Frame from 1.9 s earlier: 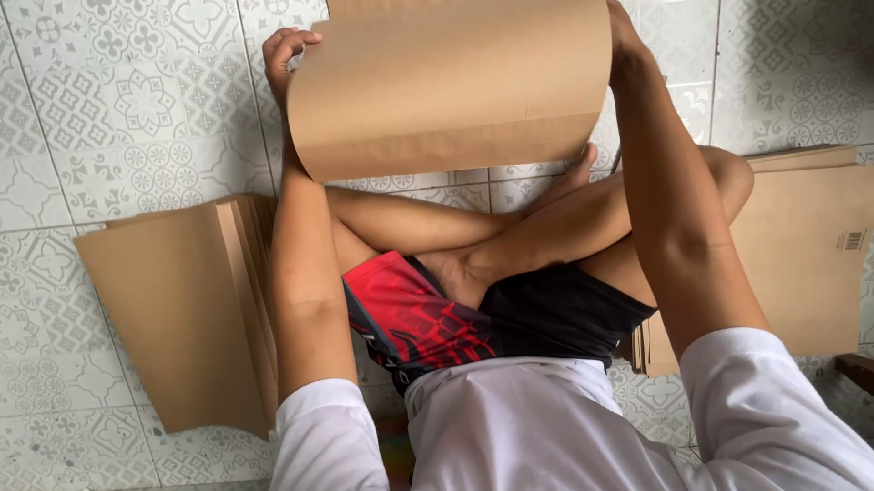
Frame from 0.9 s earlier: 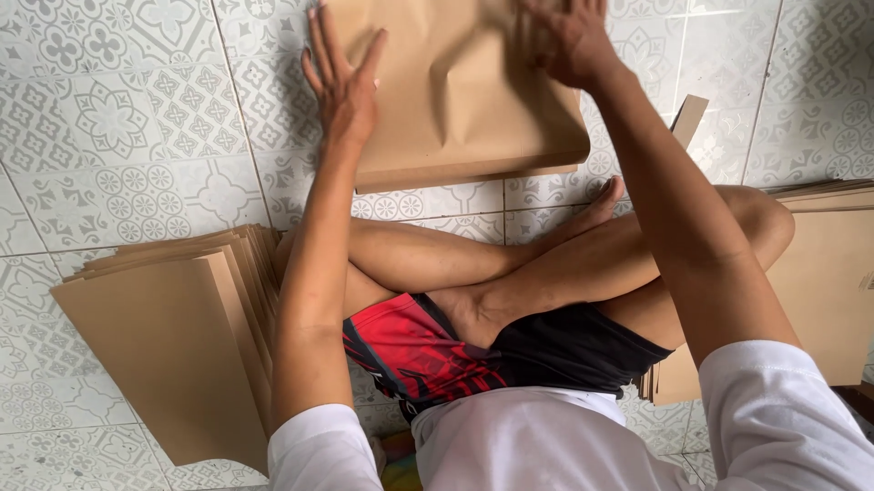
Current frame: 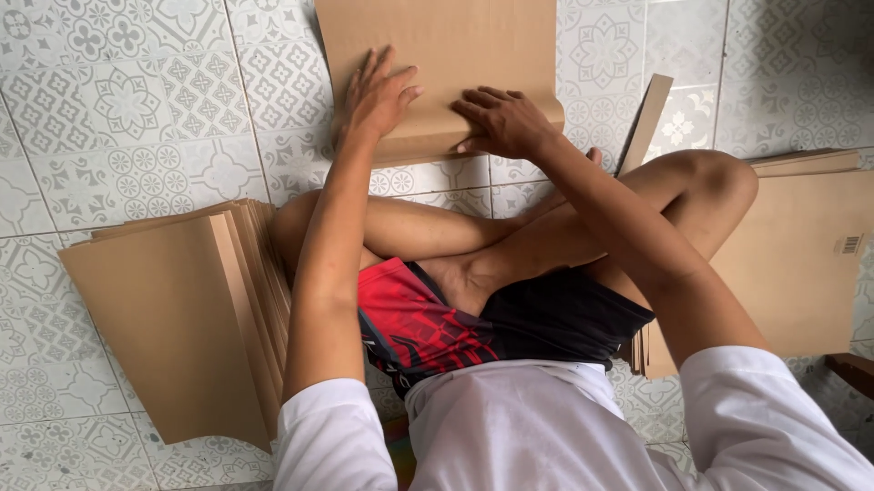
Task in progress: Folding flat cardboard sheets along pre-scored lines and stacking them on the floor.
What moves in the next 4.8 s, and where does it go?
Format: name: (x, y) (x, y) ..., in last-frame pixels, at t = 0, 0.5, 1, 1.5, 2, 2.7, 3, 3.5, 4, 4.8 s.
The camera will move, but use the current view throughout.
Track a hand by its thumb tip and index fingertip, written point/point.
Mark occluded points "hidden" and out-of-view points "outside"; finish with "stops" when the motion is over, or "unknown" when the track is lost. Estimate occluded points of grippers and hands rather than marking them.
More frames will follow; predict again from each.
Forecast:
brown cardboard sheet: (440, 68) (433, 91) (434, 90) (420, 90) (427, 93) (427, 101) (411, 101) (431, 96) (436, 84) (409, 101)
left hand: (416, 92)/(416, 70) (399, 141)/(395, 109) (400, 137)/(392, 117) (356, 142)/(379, 129) (383, 144)/(402, 115) (381, 154)/(411, 131) (496, 142)/(485, 92) (347, 135)/(330, 99) (346, 137)/(326, 105) (332, 140)/(314, 108)
right hand: (458, 154)/(450, 102) (466, 146)/(465, 94) (467, 137)/(473, 106) (506, 112)/(503, 113) (480, 135)/(462, 106) (477, 164)/(463, 119) (477, 172)/(467, 119) (480, 174)/(468, 113) (390, 154)/(383, 97) (495, 94)/(497, 57)

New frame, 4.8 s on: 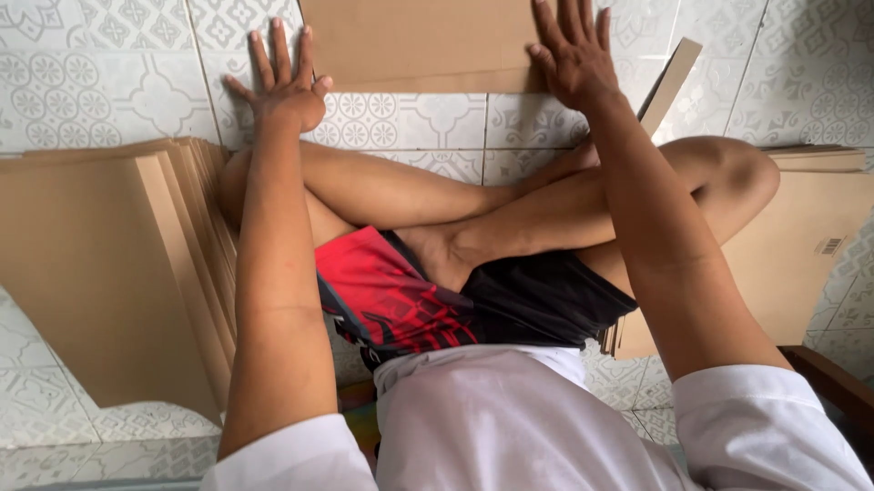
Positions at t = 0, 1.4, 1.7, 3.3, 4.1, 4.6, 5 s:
brown cardboard sheet: (423, 37) (461, 83) (474, 107) hidden (53, 439) (95, 398) (91, 392)
left hand: (322, 74)/(300, 29) (449, 100)/(451, 102) (431, 111)/(407, 91) unknown
right hand: (529, 44)/outside (479, 131)/(481, 121) (484, 133)/(495, 112) (212, 452)/(141, 423) (245, 381)/(198, 377) (216, 310)/(177, 254) (219, 299)/(185, 266)

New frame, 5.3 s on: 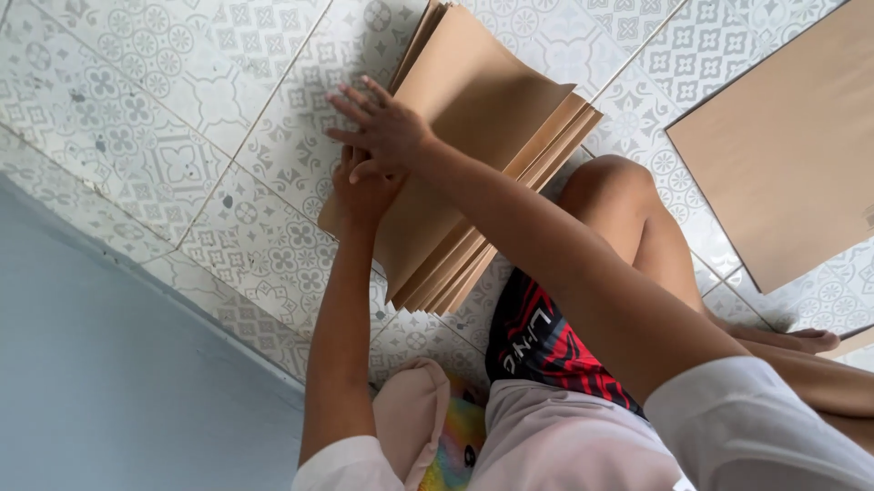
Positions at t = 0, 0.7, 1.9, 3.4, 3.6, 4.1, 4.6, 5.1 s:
brown cardboard sheet: (448, 147) (455, 169) (449, 115) stops
brown cardboard sheet with barcode: (789, 143) (789, 143) (789, 143) (785, 184) (780, 186) (783, 189) (798, 181) (808, 193)
left hand: (403, 161)/(377, 133) (415, 158)/(391, 121) (585, 87)/(592, 51) (684, 154)/(673, 128) (689, 156)/(686, 129) (700, 176)/(693, 157) (691, 169)/(695, 149) (683, 158)/(727, 122)
right hand: (349, 181)/(326, 124) (440, 102)/(439, 40) (791, 257)/(819, 250) (796, 266)/(825, 267) (798, 264)/(816, 262) (767, 261)/(815, 255) (773, 271)/(821, 254) (804, 283)/(828, 257)

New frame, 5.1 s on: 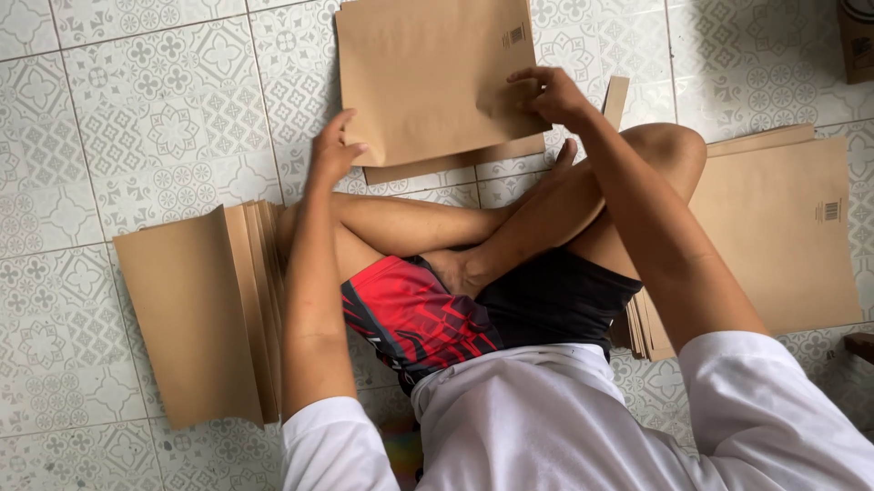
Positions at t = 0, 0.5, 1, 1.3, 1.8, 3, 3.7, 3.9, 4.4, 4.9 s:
brown cardboard sheet with barcode: (440, 76) (434, 79) (446, 76) (445, 68) (443, 74) (440, 93) (427, 79) stops
left hand: (363, 149)/(352, 109) (379, 152)/(363, 99) (380, 143)/(370, 102) (372, 130)/(359, 90) (371, 119)/(364, 105) (372, 116)/(368, 115) (352, 121)/(351, 121) (351, 122)/(349, 121) (349, 126)/(350, 124) (360, 116)/(365, 108)
right hand: (524, 109)/(510, 82) (515, 107)/(506, 75) (521, 104)/(513, 57) (529, 87)/(524, 41) (521, 81)/(520, 52) (410, 123)/(412, 95) (380, 123)/(377, 103) (397, 112)/(395, 98) (447, 95)/(458, 87) (484, 90)/(491, 78)

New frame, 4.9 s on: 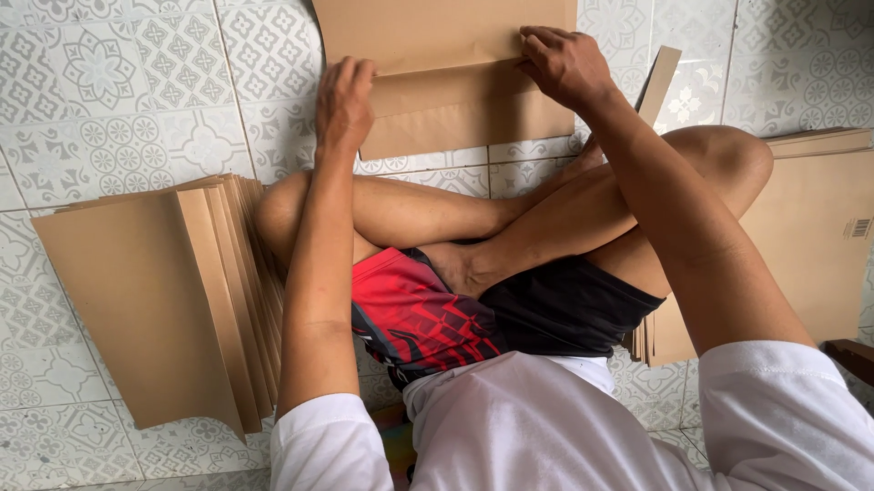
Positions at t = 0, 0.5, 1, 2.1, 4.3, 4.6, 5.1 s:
left hand: (367, 80)/(374, 71) (396, 91)/(405, 73) (398, 104)/(423, 69) (449, 95)/(458, 63) (378, 87)/(352, 53) (376, 96)/(368, 66) (356, 99)/(352, 85)
right hand: (519, 61)/(531, 48) (541, 64)/(520, 48) (517, 75)/(502, 46) (501, 112)/(496, 60) (559, 41)/(582, 38) (564, 69)/(581, 50) (560, 69)/(570, 65)

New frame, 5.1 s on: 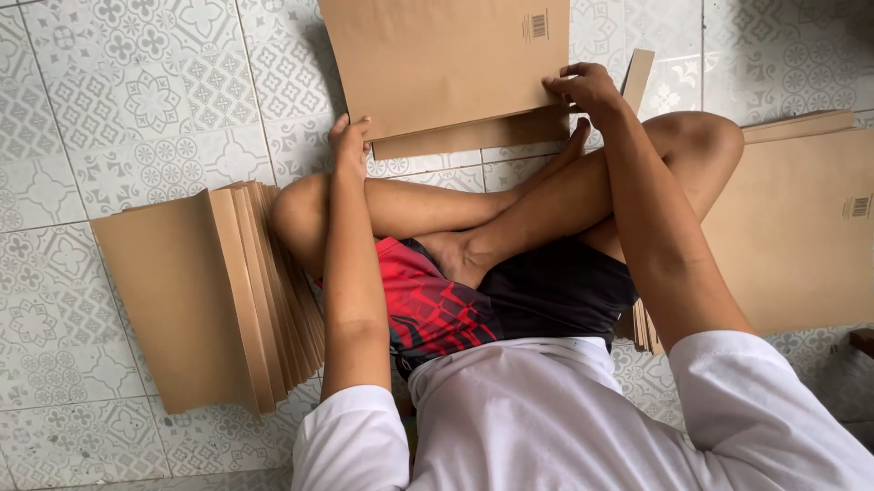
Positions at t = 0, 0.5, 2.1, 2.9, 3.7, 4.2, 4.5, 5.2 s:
brown cardboard sheet with barcode: (451, 57) (448, 47) (455, 47) (463, 74) (460, 79) (458, 88) (457, 90) (451, 70)
left hand: (366, 121)/(362, 110) (362, 98)/(354, 86) (396, 125)/(395, 71) (431, 125)/(430, 90) (408, 126)/(440, 98) (414, 137)/(448, 117) (431, 145)/(447, 117) (494, 103)/(475, 64)
right hand: (546, 81)/(556, 79) (561, 45)/(569, 32) (532, 2)/outside (497, 113)/(488, 78) (501, 115)/(474, 91) (502, 124)/(474, 99) (489, 156)/(473, 111) (481, 131)/(475, 84)

